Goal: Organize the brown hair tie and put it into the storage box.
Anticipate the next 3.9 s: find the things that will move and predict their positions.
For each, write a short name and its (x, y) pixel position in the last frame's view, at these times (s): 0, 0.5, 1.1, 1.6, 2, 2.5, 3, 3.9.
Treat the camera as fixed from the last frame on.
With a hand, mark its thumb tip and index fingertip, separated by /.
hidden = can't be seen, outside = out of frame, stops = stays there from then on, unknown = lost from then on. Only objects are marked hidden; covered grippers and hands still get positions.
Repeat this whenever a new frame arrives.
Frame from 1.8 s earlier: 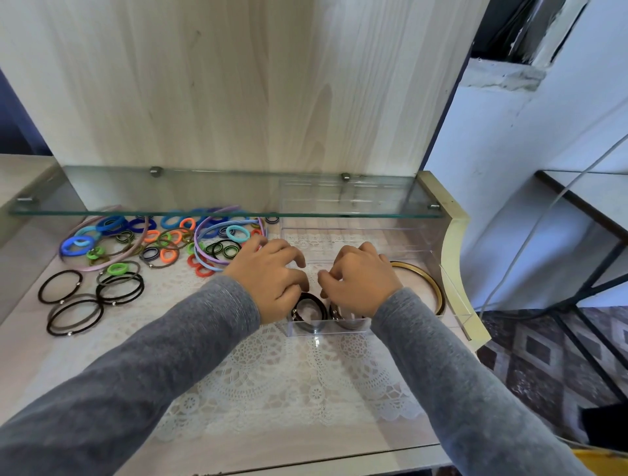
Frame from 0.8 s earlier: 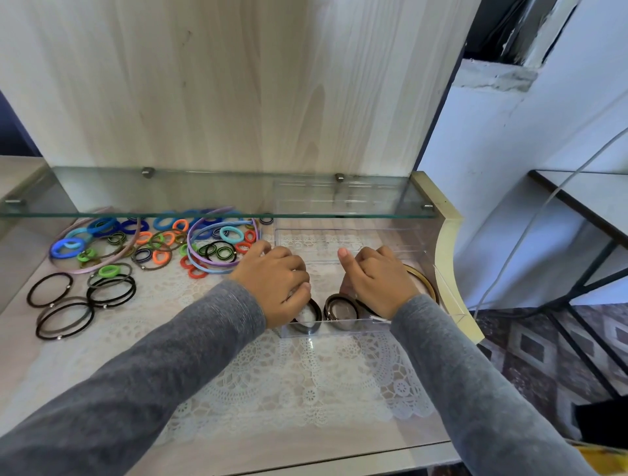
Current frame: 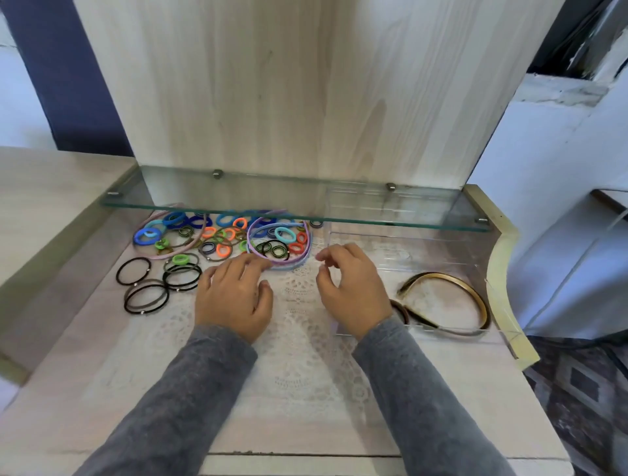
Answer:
brown hair tie with gold bead: (181, 263) (181, 263) (181, 263) (181, 263) (181, 263) (195, 267) (188, 267) (245, 297)
brown hair tie with gold bead: (216, 250) (216, 250) (216, 250) (216, 250) (216, 250) (224, 255) (244, 252) (260, 273)
left hand: (263, 286)/(266, 270) (188, 286)/(184, 270) (167, 279)/(177, 273) (171, 276)/(185, 270) (172, 276)/(191, 263) (191, 279)/(194, 276) (188, 277)/(187, 277) (242, 312)/(242, 313)
right hand: (323, 268)/(318, 260) (262, 309)/(260, 294) (244, 289)/(246, 272) (233, 274)/(232, 259) (227, 270)/(227, 264) (231, 254)/(231, 254) (252, 253)/(251, 252) (271, 277)/(269, 278)

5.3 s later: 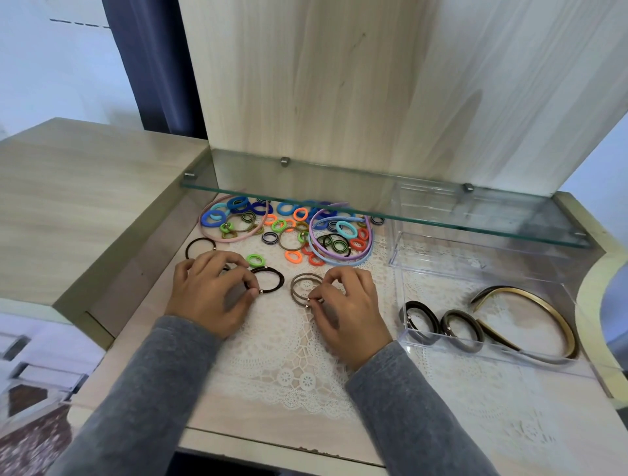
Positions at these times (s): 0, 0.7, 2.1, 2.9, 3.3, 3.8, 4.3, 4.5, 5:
black hair tie with gold bead: (266, 281) (294, 280) (307, 289) stops
black hair tie with gold bead: (261, 282) (261, 282) (261, 275) (261, 275) (261, 275) (268, 271) (288, 260) (299, 266) (314, 280)
black hair tie with gold bead: (334, 243) (334, 243) (333, 240) (328, 232) (313, 258) (304, 283) (305, 287) (304, 286) (310, 287)
left hand: (253, 291)/(252, 291) (277, 287)/(277, 286) (253, 272)/(251, 269) (250, 265)/(250, 264) (247, 257)/(250, 257) (256, 258)/(263, 257) (271, 268)/(277, 264) (281, 275)/(285, 271) (292, 285)/(297, 282)
right hand: (315, 299)/(315, 294) (336, 285)/(327, 281) (348, 245)/(357, 237) (343, 235)/(342, 232) (331, 262)/(329, 257) (318, 290)/(313, 286) (317, 296)/(313, 290) (316, 297)/(311, 291) (341, 283)/(335, 276)

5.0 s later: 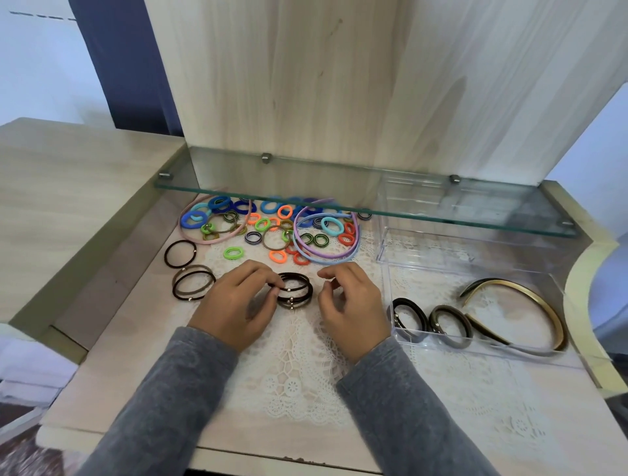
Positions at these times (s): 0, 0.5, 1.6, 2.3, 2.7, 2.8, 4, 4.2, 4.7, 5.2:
brown hair tie with gold bead: (293, 295) (293, 295) (295, 297) (303, 258) (295, 265) (295, 268) (298, 273) (298, 274) (301, 277) (304, 282)
brown hair tie with gold bead: (293, 293) (293, 293) (295, 296) (306, 257) (297, 265) (297, 267) (300, 273) (300, 273) (302, 277) (305, 281)
black hair tie with gold bead: (293, 291) (293, 291) (295, 295) (309, 256) (300, 264) (300, 266) (302, 271) (302, 271) (304, 275) (307, 279)
black hair tie with gold bead: (292, 283) (294, 286) (295, 292) (314, 255) (305, 263) (305, 264) (306, 268) (306, 268) (308, 272) (310, 276)
black hair tie with gold bead: (293, 288) (293, 288) (295, 293) (311, 255) (303, 263) (303, 265) (304, 270) (304, 270) (306, 274) (308, 277)
left hand: (275, 287)/(280, 283) (278, 296)/(284, 290) (250, 277)/(253, 254) (278, 243)/(303, 262) (278, 247)/(311, 251) (282, 248)/(316, 250) (295, 256)/(318, 256) (294, 256)/(316, 254) (297, 259)/(319, 258) (305, 264)/(324, 262)
right hand: (326, 283)/(319, 275) (323, 275)/(317, 279) (301, 309)/(303, 302) (309, 274)/(312, 269) (301, 281)/(304, 277) (298, 284)/(303, 278) (304, 284)/(306, 279) (303, 286)/(304, 280) (306, 282)/(307, 279) (308, 278)/(309, 277)

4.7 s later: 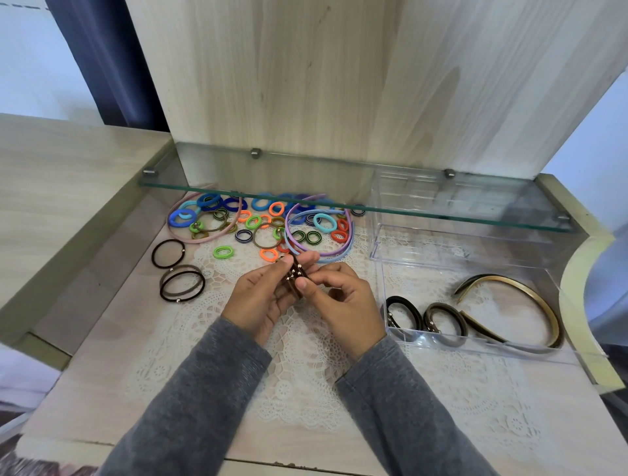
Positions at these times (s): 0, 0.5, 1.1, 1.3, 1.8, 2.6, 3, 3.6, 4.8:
brown hair tie with gold bead: (292, 277) (295, 281) (291, 276) (289, 276) (275, 270) (354, 268) (400, 263) (401, 275) (398, 280)
brown hair tie with gold bead: (293, 276) (296, 280) (293, 275) (291, 275) (278, 268) (354, 267) (400, 261) (401, 273) (398, 279)
black hair tie with gold bead: (295, 274) (298, 278) (295, 273) (293, 273) (280, 268) (354, 265) (400, 260) (401, 272) (398, 278)
black hair tie with gold bead: (299, 271) (301, 275) (299, 270) (297, 270) (286, 267) (355, 263) (402, 258) (401, 270) (398, 276)
black hair tie with gold bead: (297, 273) (299, 276) (297, 272) (295, 272) (283, 268) (355, 264) (402, 259) (401, 271) (398, 277)
left hand: (288, 258)/(311, 256) (296, 263)/(316, 260) (283, 256)/(309, 251) (281, 254)/(309, 249) (254, 237)/(304, 241) (359, 271)/(350, 269) (403, 241)/(390, 256) (392, 258)/(359, 237) (385, 270)/(343, 217)
right hand: (297, 281)/(298, 278) (299, 278)/(300, 276) (303, 276)/(297, 270) (301, 277)/(297, 269) (276, 293)/(280, 279) (373, 282)/(373, 275) (429, 279)/(425, 281) (433, 295)/(420, 292) (428, 299)/(402, 289)

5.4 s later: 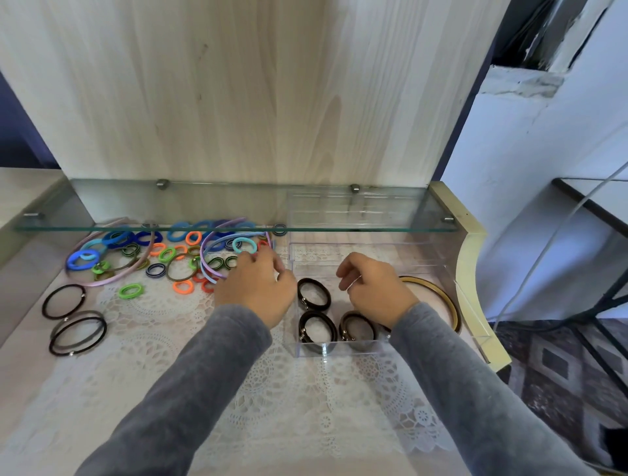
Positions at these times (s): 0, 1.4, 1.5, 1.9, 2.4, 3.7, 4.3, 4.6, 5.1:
black hair tie with gold bead: (78, 336) (78, 336) (78, 336) (78, 336) (78, 336) (156, 323) (149, 337) stops
brown hair tie with gold bead: (77, 328) (77, 328) (77, 328) (77, 328) (77, 328) (153, 310) (140, 311) stops
left hand: (283, 268)/(280, 265) (276, 298)/(283, 282) (257, 300)/(263, 285) (180, 322)/(172, 298) (133, 328)/(111, 294) (126, 316)/(130, 311) (105, 313)/(113, 304) (110, 312)/(102, 310) (107, 304)/(98, 305)
right hand: (359, 286)/(337, 277) (347, 280)/(334, 274) (338, 275)/(330, 268) (229, 303)/(226, 283) (203, 325)/(211, 307) (148, 347)/(150, 338) (157, 345)/(155, 342) (188, 292)/(193, 286) (193, 262)/(213, 262)

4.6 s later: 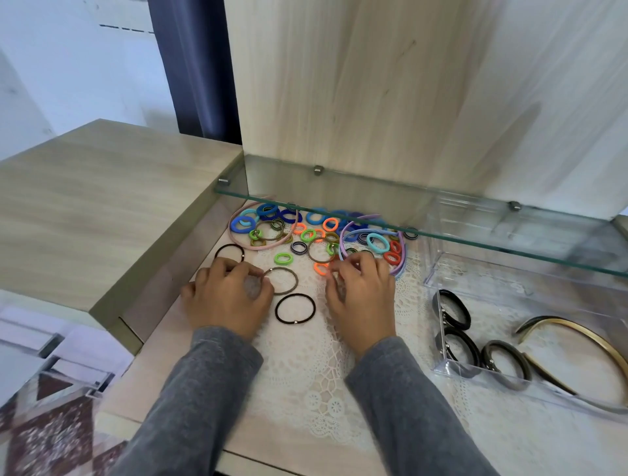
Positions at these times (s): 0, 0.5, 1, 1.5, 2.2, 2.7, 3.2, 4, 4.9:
brown hair tie with gold bead: (281, 281) (278, 281) (271, 287) (261, 278) (285, 282) (295, 299) (296, 308) (286, 305) (286, 305)
brown hair tie with gold bead: (322, 250) (322, 248) (325, 247) (306, 261) (295, 308) stops
left hand: (266, 277)/(258, 273) (265, 269)/(255, 267) (259, 269)/(259, 269) (247, 264)/(250, 261) (267, 294)/(271, 289) (280, 314)/(283, 310) (278, 324)/(285, 318) (239, 271)/(233, 266) (233, 269)/(234, 268)
right hand: (331, 276)/(334, 271) (332, 248)/(347, 252) (337, 243)/(344, 244) (316, 272)/(313, 266) (305, 317)/(302, 313) (330, 292)/(324, 294) (333, 291)/(327, 292) (310, 252)/(313, 245) (268, 234)/(270, 232)

